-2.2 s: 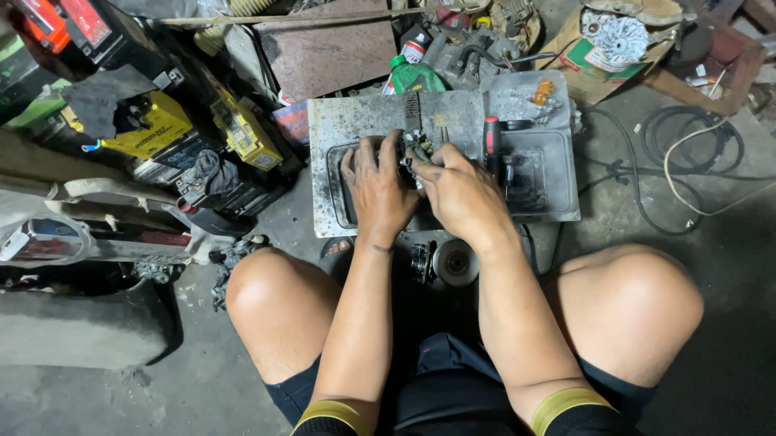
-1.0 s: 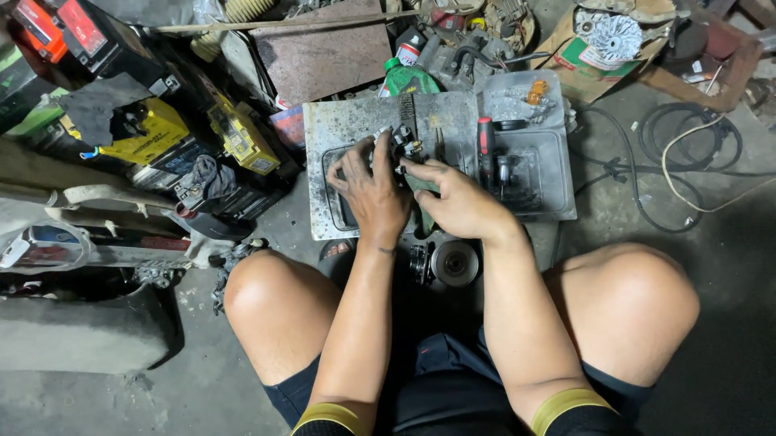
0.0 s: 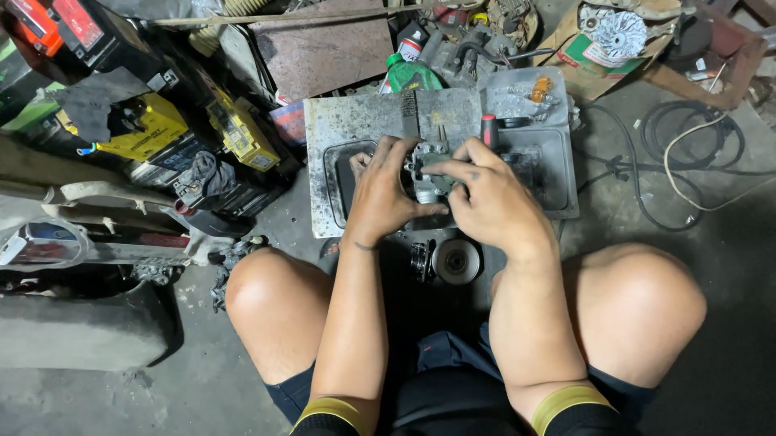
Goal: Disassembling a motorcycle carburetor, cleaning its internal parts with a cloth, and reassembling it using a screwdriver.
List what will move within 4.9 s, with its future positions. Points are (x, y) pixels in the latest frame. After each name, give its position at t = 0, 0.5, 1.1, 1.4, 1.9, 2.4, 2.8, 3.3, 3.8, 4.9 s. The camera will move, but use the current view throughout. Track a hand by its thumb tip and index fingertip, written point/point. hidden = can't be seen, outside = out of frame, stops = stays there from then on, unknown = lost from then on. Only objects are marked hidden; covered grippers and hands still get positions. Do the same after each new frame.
silver carburetor body: (426, 171) (423, 192) (420, 198) (422, 198) (426, 197) (432, 180) (435, 173) (430, 167) (422, 158) (421, 174)
dark green cloth: (441, 173) (442, 185) (439, 194) (441, 195) (442, 194) (480, 182) (492, 163) (486, 154) (474, 162) (457, 180)
left hand: (443, 214)/(421, 141) (440, 238)/(431, 156) (436, 248)/(430, 165) (434, 246)/(422, 168) (432, 247)/(422, 172) (438, 227)/(426, 153) (453, 215)/(432, 143) (461, 218)/(423, 135) (455, 199)/(408, 126) (439, 221)/(414, 142)
right hand: (459, 191)/(428, 175) (465, 180)/(433, 162) (457, 200)/(429, 188) (442, 214)/(434, 194) (440, 210)/(436, 191) (474, 170)/(469, 157) (504, 143)/(488, 138) (491, 145)/(479, 139) (470, 150)/(470, 141) (448, 203)/(438, 178)

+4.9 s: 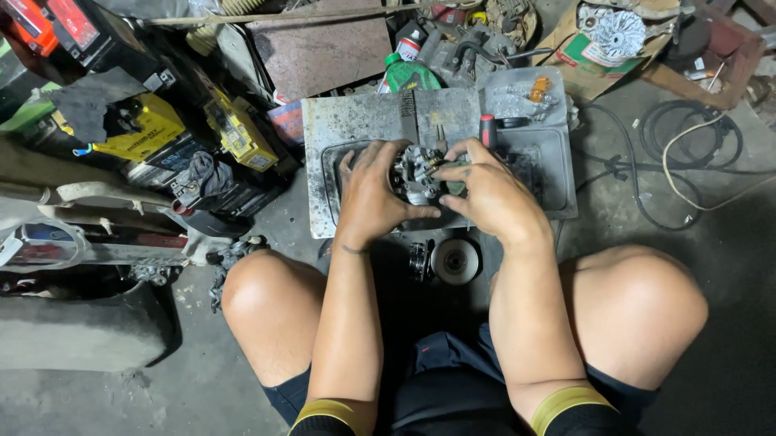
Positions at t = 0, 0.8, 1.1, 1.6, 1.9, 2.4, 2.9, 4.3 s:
silver carburetor body: (420, 173) (416, 194) (417, 196) (416, 214) (413, 227) (414, 233) (413, 230) (426, 194)
dark green cloth: (456, 179) (458, 197) (456, 203) (470, 195) (468, 218) (462, 222) (463, 218) (473, 164)
left hand: (438, 221)/(413, 141) (428, 244)/(417, 168) (425, 249)/(422, 168) (420, 257)/(424, 183) (411, 251)/(427, 194) (413, 243)/(427, 206) (425, 251)/(428, 207) (434, 254)/(429, 161)
right hand: (447, 203)/(437, 177) (440, 227)/(442, 203) (440, 233)/(442, 209) (460, 201)/(463, 186) (443, 261)/(441, 226) (446, 240)/(442, 228) (450, 238)/(452, 227) (478, 151)/(483, 142)

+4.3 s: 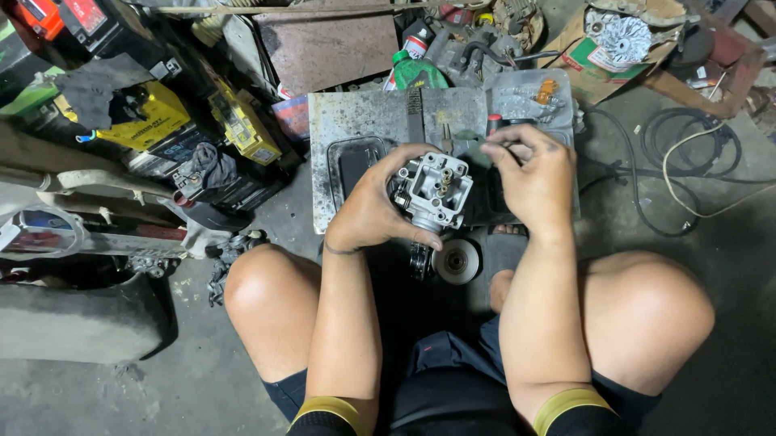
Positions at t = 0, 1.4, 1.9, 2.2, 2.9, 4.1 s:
silver carburetor body: (433, 191) (445, 194) (435, 190) (430, 200) (433, 207) (432, 155)
dark green cloth: (478, 162) hidden hidden (468, 219) stops
left hand: (439, 252)/(437, 157) (446, 242)/(443, 163) (444, 237)/(433, 163) (435, 241)/(435, 174) (442, 230)/(430, 189) (450, 191)/(425, 127)
right hand: (484, 149)/(489, 140) (464, 201)/(452, 155) (490, 158)/(488, 157) (496, 191)/(456, 202) (479, 157)/(485, 156) (537, 89)/(535, 92)

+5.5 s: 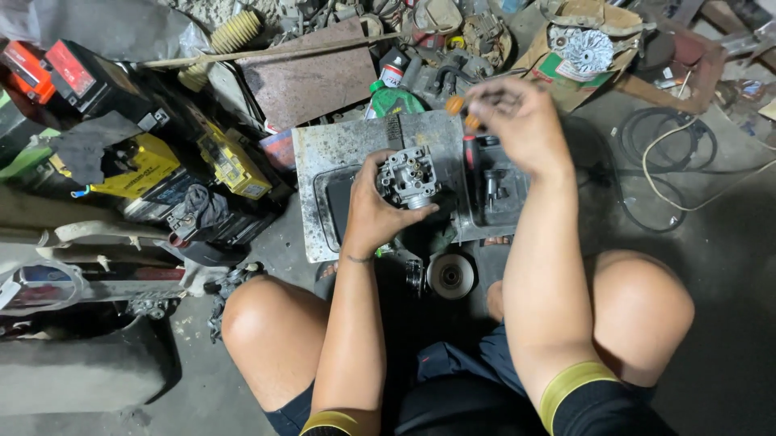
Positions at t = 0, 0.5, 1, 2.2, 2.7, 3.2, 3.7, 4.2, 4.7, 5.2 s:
silver carburetor body: (409, 177) (410, 183) (412, 196) (398, 185) (398, 186) (398, 185) (398, 186) (404, 189) stops
orange carburetor float: (463, 113) (432, 192) (428, 200) (406, 186) (406, 186) (406, 187) (406, 186) (413, 189) (419, 195) (418, 194)
left hand: (430, 208)/(395, 156) (434, 219)/(402, 156) (441, 225)/(412, 173) (421, 197)/(394, 161) (422, 196)/(394, 161) (422, 197)/(396, 162) (423, 196)/(396, 162) (428, 200)/(403, 164) (433, 208)/(411, 168) (433, 208)/(411, 167)
right hand: (472, 110)/(470, 92) (431, 186)/(429, 168) (431, 189)/(429, 178) (497, 177)/(500, 172) (486, 189)/(485, 180) (486, 196)/(485, 183) (489, 201)/(485, 194) (480, 155)/(477, 138) (440, 165)/(440, 161) (439, 165)/(439, 165)

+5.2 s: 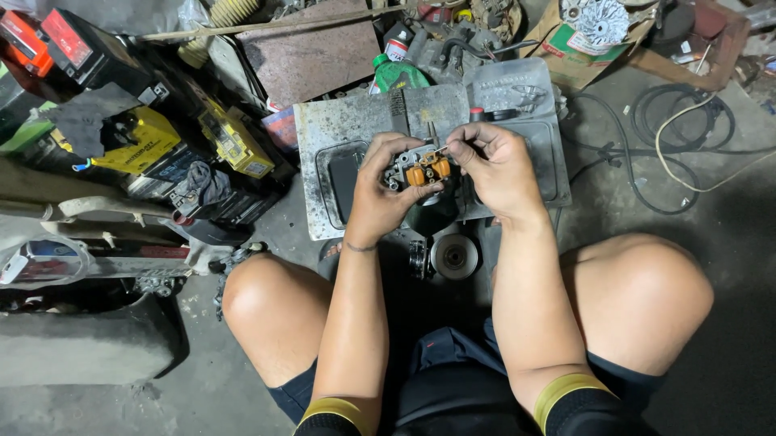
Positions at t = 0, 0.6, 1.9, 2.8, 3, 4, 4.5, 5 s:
orange carburetor float: (428, 172) (428, 173) (432, 172) (427, 170) (425, 171) (421, 172) (414, 162) (417, 162)
left hand: (443, 188)/(421, 145) (443, 187)/(421, 146) (445, 185)/(427, 145) (443, 188)/(419, 142) (444, 191)/(421, 141) (438, 186)/(421, 143) (432, 172)/(408, 132) (436, 174)/(411, 134)
right hand: (449, 143)/(450, 143) (442, 144)/(446, 145) (441, 154)/(448, 152) (429, 180)/(433, 149) (429, 181)/(432, 150) (430, 177)/(426, 145) (517, 142)/(522, 130) (484, 180)/(487, 169)

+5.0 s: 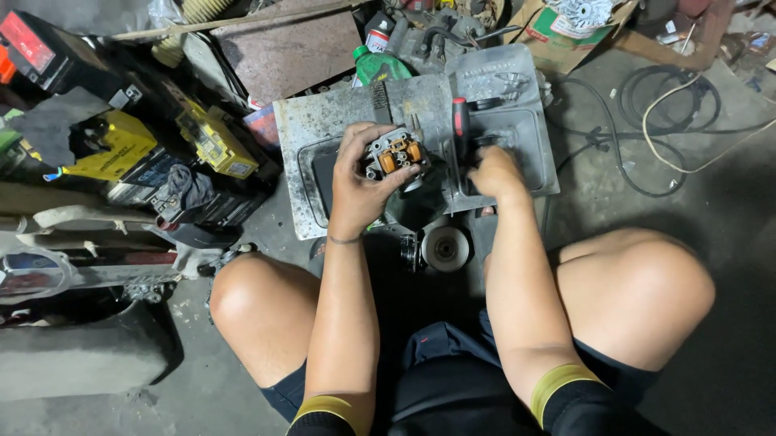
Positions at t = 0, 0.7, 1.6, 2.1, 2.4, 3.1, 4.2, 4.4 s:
red and black screwdriver: (461, 125) (525, 109) (511, 116) (508, 118) (505, 118) (503, 123) (536, 118) (542, 117)
right hand: (473, 172)/(476, 160) (516, 160)/(517, 149) (485, 175)/(487, 173) (493, 174)/(501, 171) (500, 169)/(509, 168) (499, 155)/(498, 150) (513, 154)/(522, 151) (514, 153)/(527, 150)

